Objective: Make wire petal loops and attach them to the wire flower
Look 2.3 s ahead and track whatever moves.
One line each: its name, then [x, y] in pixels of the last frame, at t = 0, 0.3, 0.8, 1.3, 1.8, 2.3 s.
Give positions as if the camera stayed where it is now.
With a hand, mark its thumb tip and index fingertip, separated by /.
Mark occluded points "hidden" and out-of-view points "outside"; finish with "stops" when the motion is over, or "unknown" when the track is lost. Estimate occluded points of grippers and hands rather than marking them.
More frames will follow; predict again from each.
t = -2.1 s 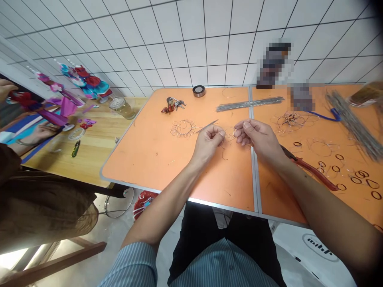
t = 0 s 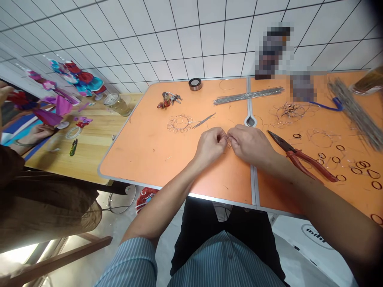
left hand: [222, 139]/[223, 142] [227, 137]/[226, 140] [227, 136]/[224, 136] [233, 139]/[231, 139] [226, 134]/[224, 138] [223, 137]/[222, 140]
right hand: [235, 138]/[232, 141] [239, 129]/[235, 131] [235, 129]/[235, 129] [233, 129]/[232, 129] [230, 123]/[231, 129] [229, 136]/[230, 136]

